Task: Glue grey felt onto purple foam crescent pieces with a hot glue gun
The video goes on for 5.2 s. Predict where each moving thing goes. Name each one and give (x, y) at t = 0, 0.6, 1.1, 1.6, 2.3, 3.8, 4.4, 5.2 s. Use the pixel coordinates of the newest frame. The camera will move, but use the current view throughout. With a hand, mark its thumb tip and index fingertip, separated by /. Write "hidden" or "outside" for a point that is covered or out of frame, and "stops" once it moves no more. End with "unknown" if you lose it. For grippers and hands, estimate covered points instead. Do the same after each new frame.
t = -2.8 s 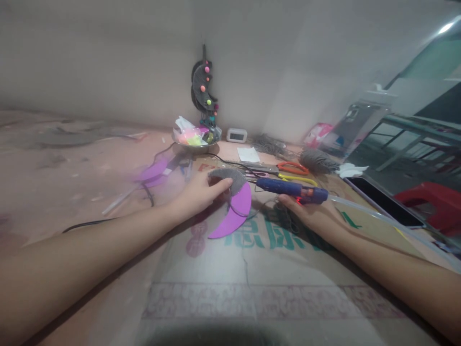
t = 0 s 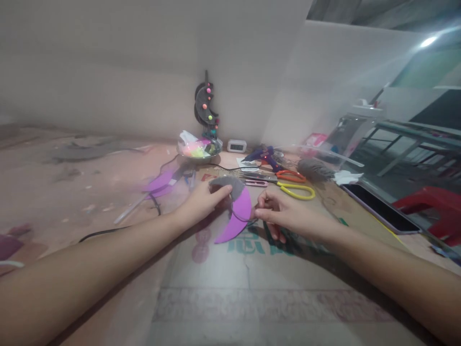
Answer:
purple and grey foam crescent: (241, 206) (244, 214) (243, 216) (245, 220) (246, 224) (244, 213) (244, 214) (246, 219)
left hand: (232, 187)/(225, 199) (236, 194)/(229, 205) (237, 197)/(228, 208) (239, 202)/(229, 212) (242, 206)/(232, 216) (240, 198)/(232, 211) (241, 200)/(232, 212) (244, 206)/(232, 217)
right hand: (250, 215)/(262, 210) (259, 200)/(256, 208) (261, 199)/(261, 204) (261, 199)/(260, 203) (260, 199)/(259, 203) (252, 209)/(259, 218) (258, 203)/(253, 193) (257, 204)/(255, 208)

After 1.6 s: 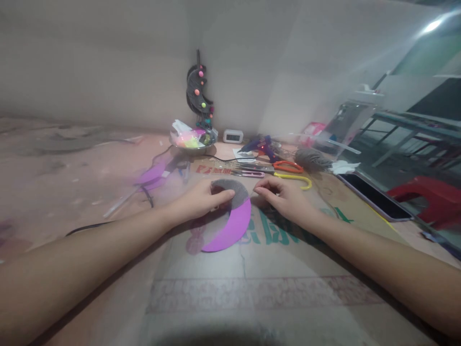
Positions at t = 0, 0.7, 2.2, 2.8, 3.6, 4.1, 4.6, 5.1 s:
left hand: (235, 193)/(225, 203) (237, 197)/(228, 207) (236, 188)/(227, 202) (236, 191)/(228, 204) (239, 197)/(228, 209) (235, 188)/(226, 202) (241, 191)/(232, 207) (240, 195)/(235, 207)
right hand: (257, 189)/(257, 194) (257, 190)/(255, 194) (248, 200)/(255, 209) (254, 193)/(249, 183) (254, 194)/(252, 199) (274, 172)/(274, 187) (244, 201)/(246, 207) (243, 203)/(245, 207)

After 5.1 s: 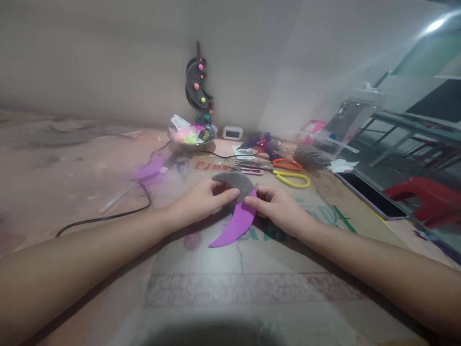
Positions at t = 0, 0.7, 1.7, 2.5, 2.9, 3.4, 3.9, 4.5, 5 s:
purple and grey foam crescent: (244, 206) (246, 205) (245, 206) (249, 193) stops
left hand: (239, 192)/(234, 204) (240, 192)/(235, 202) (239, 193)/(234, 204) (251, 179)/(238, 190) stops
right hand: (241, 199)/(244, 204) (253, 183)/(256, 200) (254, 188)/(253, 196) (260, 178)/(262, 187) (266, 170)/(258, 174) (259, 176)/(259, 185) (257, 180)/(262, 187) stops

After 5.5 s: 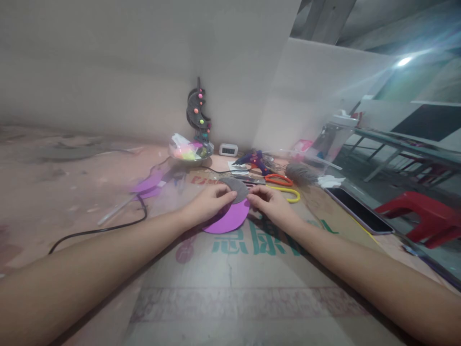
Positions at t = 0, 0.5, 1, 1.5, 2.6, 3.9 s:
left hand: (238, 193)/(228, 203) (239, 195)/(229, 206) (239, 193)/(229, 205) (237, 188)/(228, 203) (232, 183)/(230, 181) (232, 182)/(227, 190)
right hand: (246, 196)/(248, 198) (247, 195)/(250, 201) (251, 187)/(250, 197) (248, 195)/(252, 202) (248, 196)/(253, 204) (246, 199)/(249, 209)

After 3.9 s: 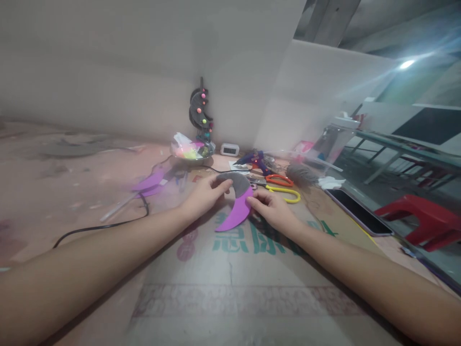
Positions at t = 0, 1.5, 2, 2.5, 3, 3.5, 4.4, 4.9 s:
purple and grey foam crescent: (242, 200) (240, 198) (244, 185) (246, 191) (245, 194) (246, 200) (248, 200) (243, 183)
left hand: (233, 181)/(228, 189) (236, 187)/(230, 197) (240, 186)/(232, 185) (237, 192)/(233, 199) (239, 194)/(236, 200) (240, 204)/(240, 207) (240, 198)/(240, 202) (232, 182)/(227, 191)
right hand: (247, 199)/(250, 208) (258, 187)/(259, 190) (262, 196)/(266, 199) (254, 204)/(251, 204) (251, 199)/(252, 187) (249, 200)/(250, 201) (262, 192)/(258, 195) (260, 198)/(253, 196)

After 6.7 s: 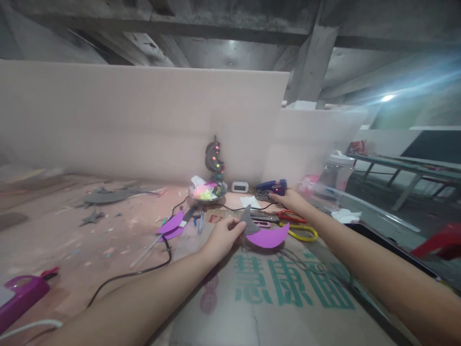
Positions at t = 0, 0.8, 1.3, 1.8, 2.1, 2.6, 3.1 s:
blue hot glue gun: (273, 186) (285, 232) (284, 238) stops
purple and grey foam crescent: (263, 235) (252, 225) (253, 219) stops
right hand: (269, 195)/(275, 200) (279, 240)/(280, 243) (278, 243)/(281, 244) (274, 244)/(275, 242) (274, 244)/(273, 240) (273, 244)/(276, 242) (274, 244)/(276, 243)

